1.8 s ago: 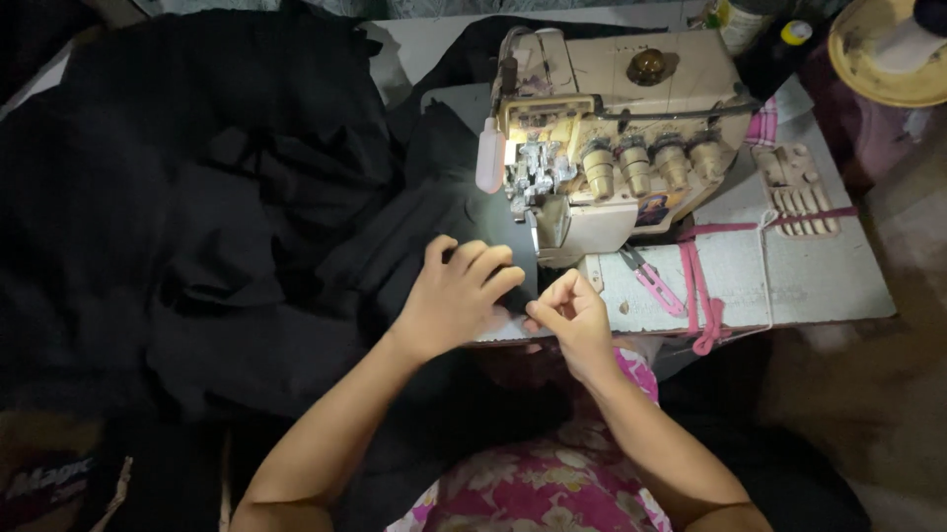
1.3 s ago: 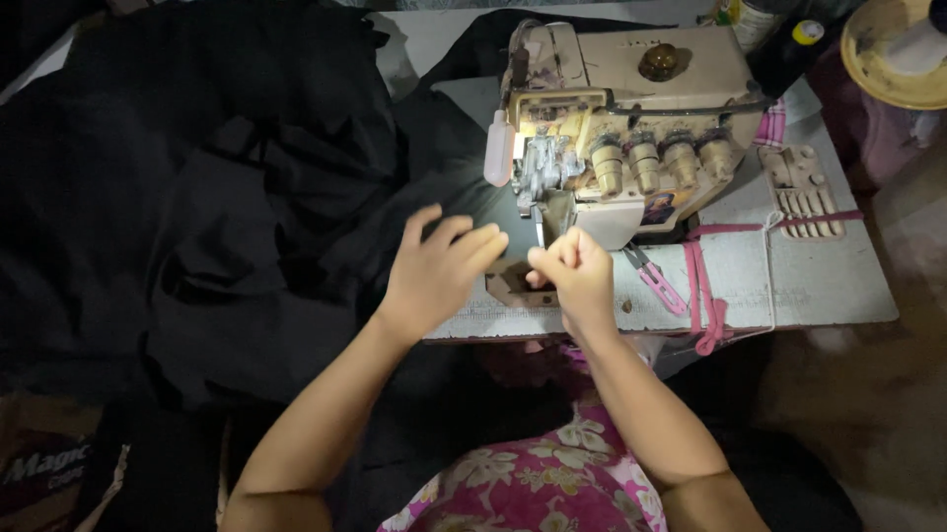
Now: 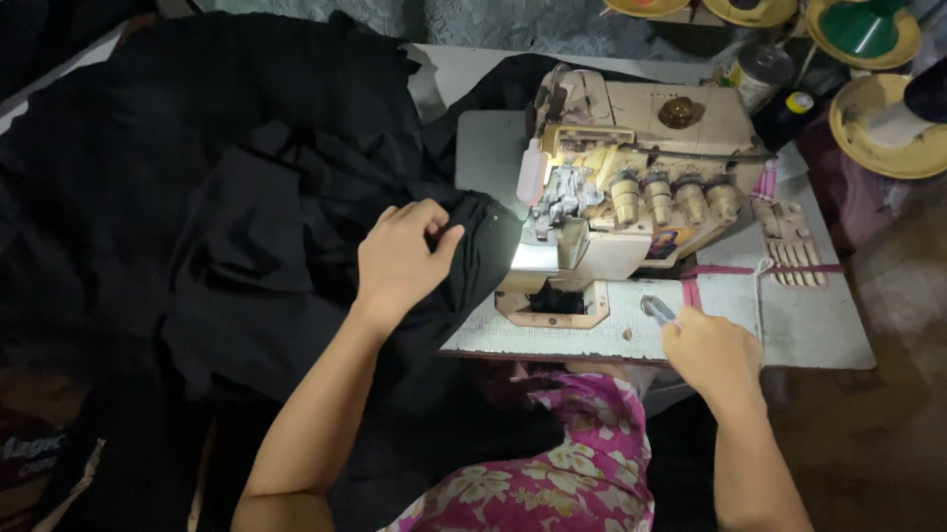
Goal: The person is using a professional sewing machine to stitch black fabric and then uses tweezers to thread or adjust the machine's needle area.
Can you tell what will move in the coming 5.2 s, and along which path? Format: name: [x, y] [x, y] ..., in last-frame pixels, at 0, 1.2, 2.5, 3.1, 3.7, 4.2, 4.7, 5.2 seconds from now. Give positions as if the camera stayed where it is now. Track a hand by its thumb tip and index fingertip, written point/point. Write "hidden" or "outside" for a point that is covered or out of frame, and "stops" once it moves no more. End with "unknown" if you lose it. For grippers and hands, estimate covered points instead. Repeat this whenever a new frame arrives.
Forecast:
pink thread snips: [661, 312] [536, 223] [561, 286] [572, 320] [572, 313] [662, 304] [678, 327] [678, 327]
left hand: [457, 228]/[441, 227] [434, 254]/[418, 259] [469, 343]/[458, 329] [479, 293]/[474, 281] [479, 264]/[473, 259] [472, 264]/[461, 257] [469, 267]/[458, 261] [473, 259]/[462, 255]
right hand: [669, 317]/[682, 318] [531, 241]/[545, 249] [539, 295]/[544, 272] [533, 320]/[544, 319] [545, 313]/[563, 314] [663, 300]/[671, 296] [755, 198]/[748, 193] [754, 200]/[746, 196]

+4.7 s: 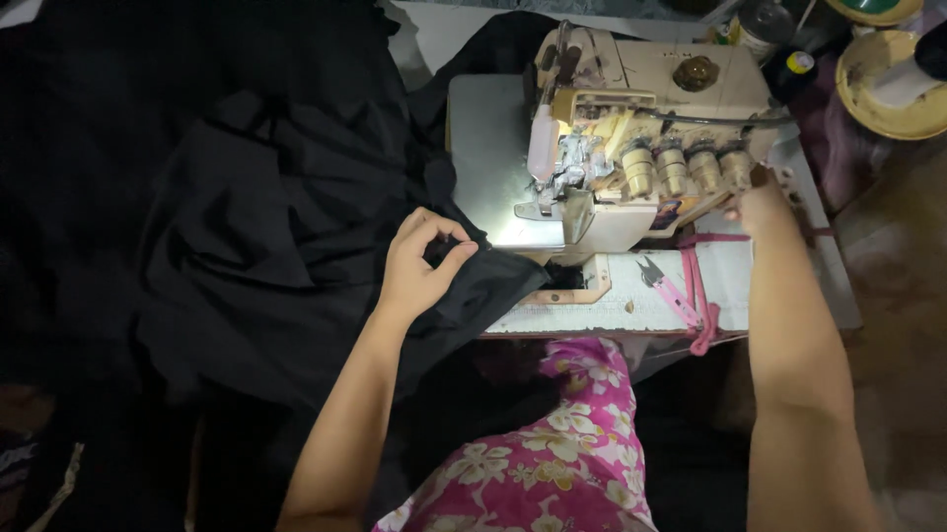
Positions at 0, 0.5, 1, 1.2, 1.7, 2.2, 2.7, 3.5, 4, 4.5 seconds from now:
black fabric: [274, 225] [285, 218] [281, 228] [277, 229] [271, 213] [264, 206] [267, 196] [309, 121] stops
black thread cone with yellow label: [786, 78] [786, 78] [786, 78] [786, 78] [786, 78] [786, 78] [786, 78] [786, 78] [839, 99] outside
left hand: [471, 247]/[460, 241] [475, 239]/[463, 234] [477, 256]/[465, 249] [476, 257]/[464, 248] [471, 255]/[461, 247] [463, 261]/[454, 253] [463, 249]/[454, 241] [406, 213]/[401, 212] [368, 196]/[358, 191] [534, 256]/[537, 237]
right hand: [745, 168]/[738, 164] [740, 170]/[732, 166] [751, 168]/[759, 152] [747, 143]/[756, 132] [843, 30]/[851, 32] outside [789, 109]/[799, 94] [772, 153]/[786, 144] [734, 151]/[763, 136] [932, 208]/outside

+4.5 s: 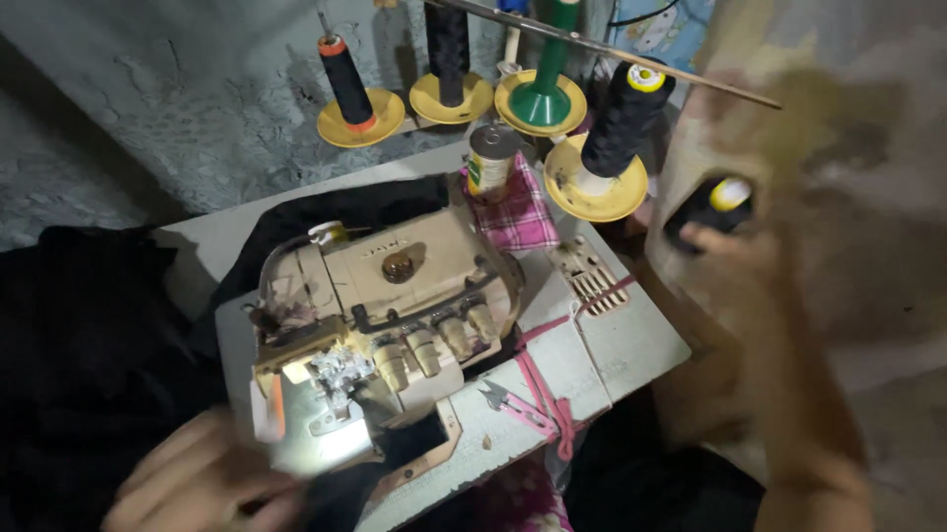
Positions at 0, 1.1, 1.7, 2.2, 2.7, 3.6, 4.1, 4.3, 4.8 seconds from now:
black thread cone with yellow label: [709, 214] outside outside outside [558, 15] [553, 15] [549, 14] [543, 17] [546, 38]
left hand: [286, 485]/[285, 462] [481, 52]/[487, 44] [562, 51]/[570, 66] [523, 33]/[527, 63] [527, 30]/[532, 60] [533, 66]/[525, 59] [528, 56]/[530, 59] [529, 50]/[530, 62] [517, 73]/[523, 70]
right hand: [685, 235]/[718, 183] [707, 15]/outside outside [563, 6]/outside outside unknown

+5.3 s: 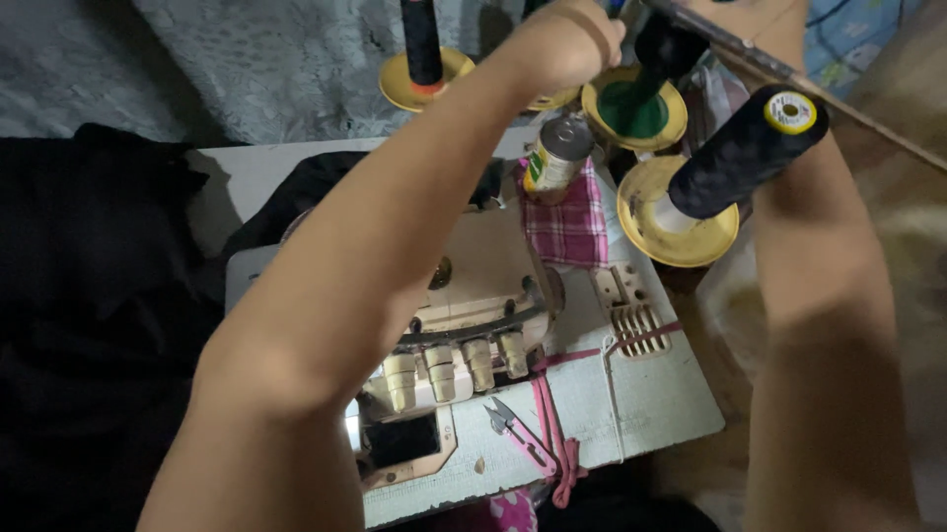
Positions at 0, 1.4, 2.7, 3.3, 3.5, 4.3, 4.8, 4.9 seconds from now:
black thread cone with yellow label: [673, 38] [731, 34] stops
left hand: [614, 42]/[602, 53] [596, 120]/[585, 139] [595, 102]/[590, 112] [622, 51]/[585, 95] [635, 56]/[587, 110] [663, 68]/[595, 125] [667, 49]/[601, 114] [666, 51]/[604, 105]
right hand: [615, 44]/outside [667, 117]/[644, 120] [853, 175]/[841, 178] [622, 86]/[608, 83] [651, 42]/[626, 48] [704, 11]/[678, 3] [593, 169]/[613, 141] [568, 180]/[590, 148]

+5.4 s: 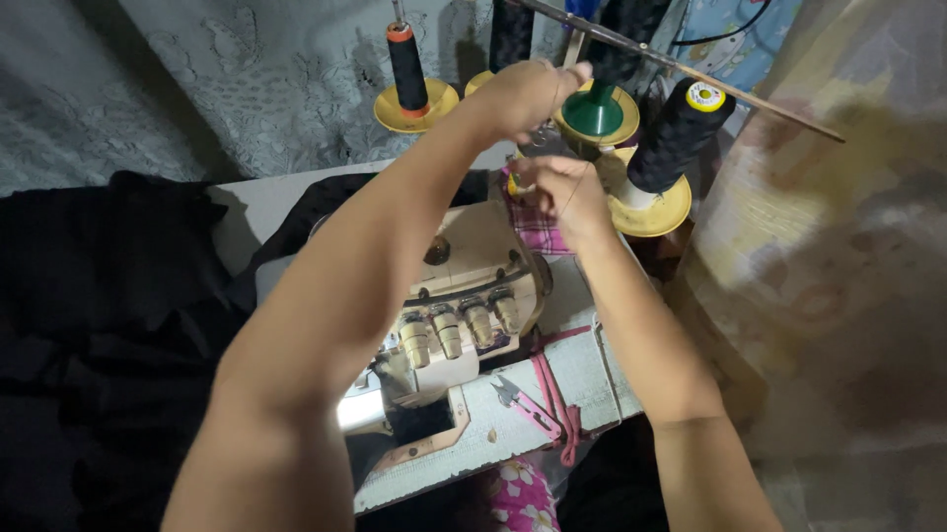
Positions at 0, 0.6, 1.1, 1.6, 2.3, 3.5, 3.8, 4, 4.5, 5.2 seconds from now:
left hand: [590, 67]/[559, 105] [532, 140]/[510, 99] [511, 116]/[497, 69] [497, 87]/[507, 79] [507, 71]/[518, 51] [510, 54]/[513, 28] [518, 44]/[517, 42] [530, 49]/[532, 49] [527, 61]/[525, 61] [504, 15]/[510, 24]
right hand: [525, 168]/[519, 165] [554, 113]/[539, 109] [591, 110]/[584, 133] [561, 89]/[557, 83] [516, 108]/[517, 99] [502, 96]/[510, 100] [526, 87]/[529, 99] [559, 71]/[558, 83] [549, 92]/[554, 93] [543, 103]/[550, 109]

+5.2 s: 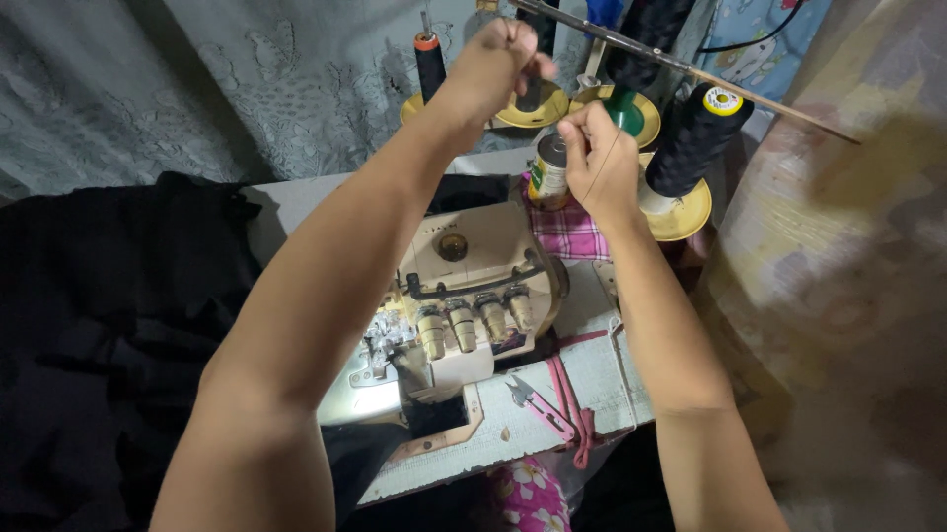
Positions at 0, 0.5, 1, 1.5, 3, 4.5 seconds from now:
white tether cord: [623, 375] [623, 375] [623, 375] [623, 375] [595, 431] [571, 413]
left hand: [530, 38]/[535, 46] [525, 50]/[518, 47] [216, 313]/[183, 259] [201, 464]/[197, 460] outside outside/[268, 515]
right hand: [565, 121]/[571, 127] [584, 126]/[591, 123] [704, 315]/[718, 310] [712, 364]/[722, 366] [582, 507]/[551, 526] [436, 427]/[413, 451]

